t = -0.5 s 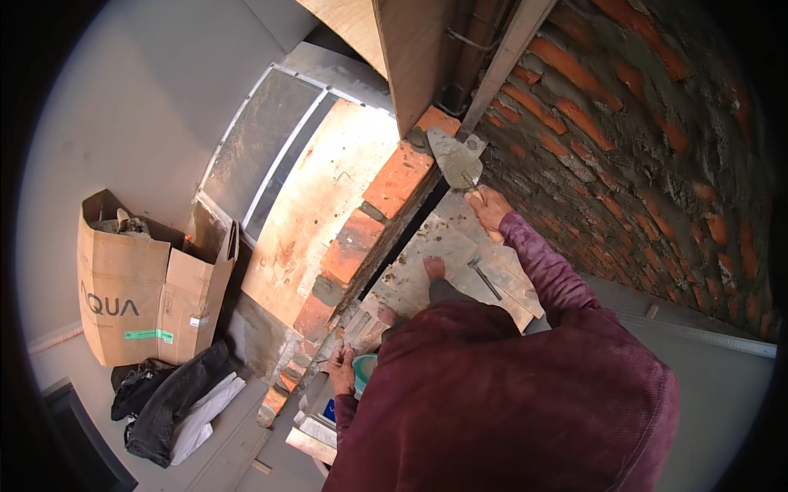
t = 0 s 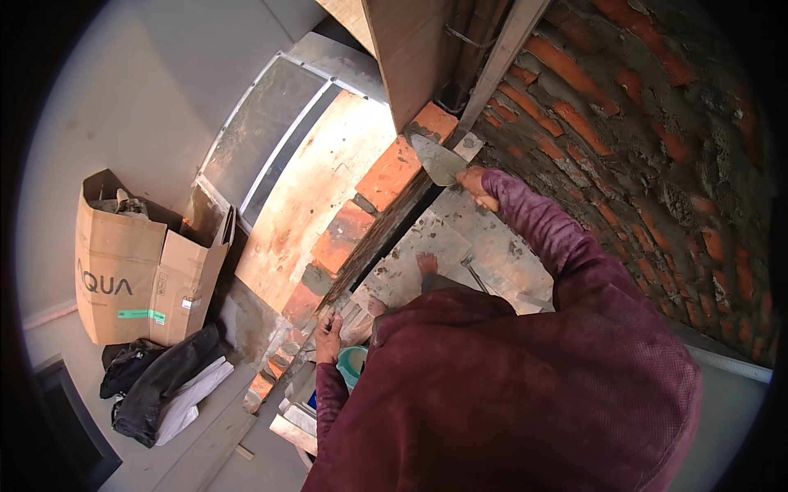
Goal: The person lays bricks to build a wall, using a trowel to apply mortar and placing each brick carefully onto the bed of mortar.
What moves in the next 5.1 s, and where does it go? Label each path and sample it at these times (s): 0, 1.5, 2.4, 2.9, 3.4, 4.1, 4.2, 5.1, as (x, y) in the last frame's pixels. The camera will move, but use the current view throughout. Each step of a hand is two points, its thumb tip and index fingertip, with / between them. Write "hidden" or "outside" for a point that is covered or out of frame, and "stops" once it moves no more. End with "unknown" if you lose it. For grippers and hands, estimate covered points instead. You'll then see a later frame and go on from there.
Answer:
metal masonry trowel with wooden handle: (443, 165) (443, 193) (461, 141) (439, 153) (401, 317) (362, 383) (369, 383) hidden
left hand: (340, 317)/(334, 311) (332, 357)/(331, 354) (363, 368)/(356, 366) (443, 390)/(431, 388) (449, 400)/(440, 398) (546, 297)/(542, 299) (521, 291)/(522, 287) (511, 336)/(512, 330)
right hand: (457, 175)/(465, 189) (452, 194)/(435, 203) (458, 165)/(456, 173) (447, 165)/(450, 178) (422, 317)/(420, 313) (360, 393)/(363, 385) (370, 401)/(371, 393) (384, 343)/(382, 339)

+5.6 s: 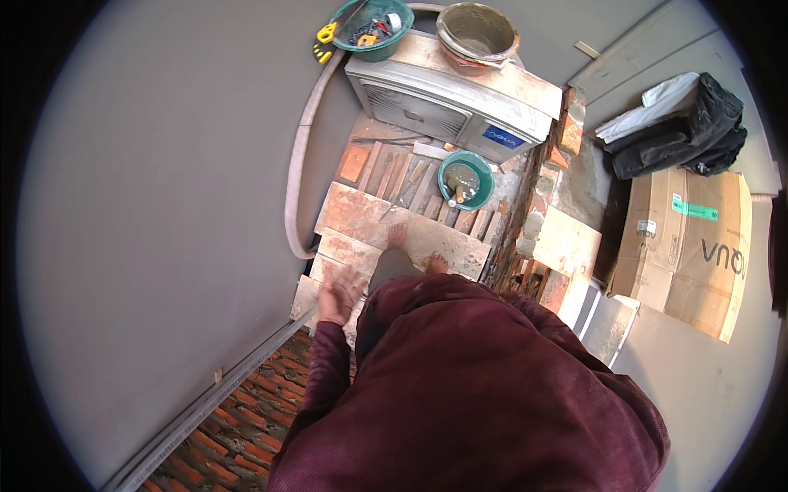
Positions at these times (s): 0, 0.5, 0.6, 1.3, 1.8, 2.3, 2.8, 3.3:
left hand: (325, 268)/(350, 269) (84, 148)/(52, 168) (85, 147)/(49, 164) (268, 113)/(259, 92) (358, 215)/(351, 216) (373, 210)/(373, 221) (408, 126)/(404, 127) (418, 167)/(416, 170)
right hand: (499, 296)/(498, 291) (477, 284)/(476, 280) (475, 301)/(476, 299) (469, 273)/(468, 276) (472, 298)/(471, 297) (465, 317)/(464, 321) (456, 316)/(452, 314) unknown

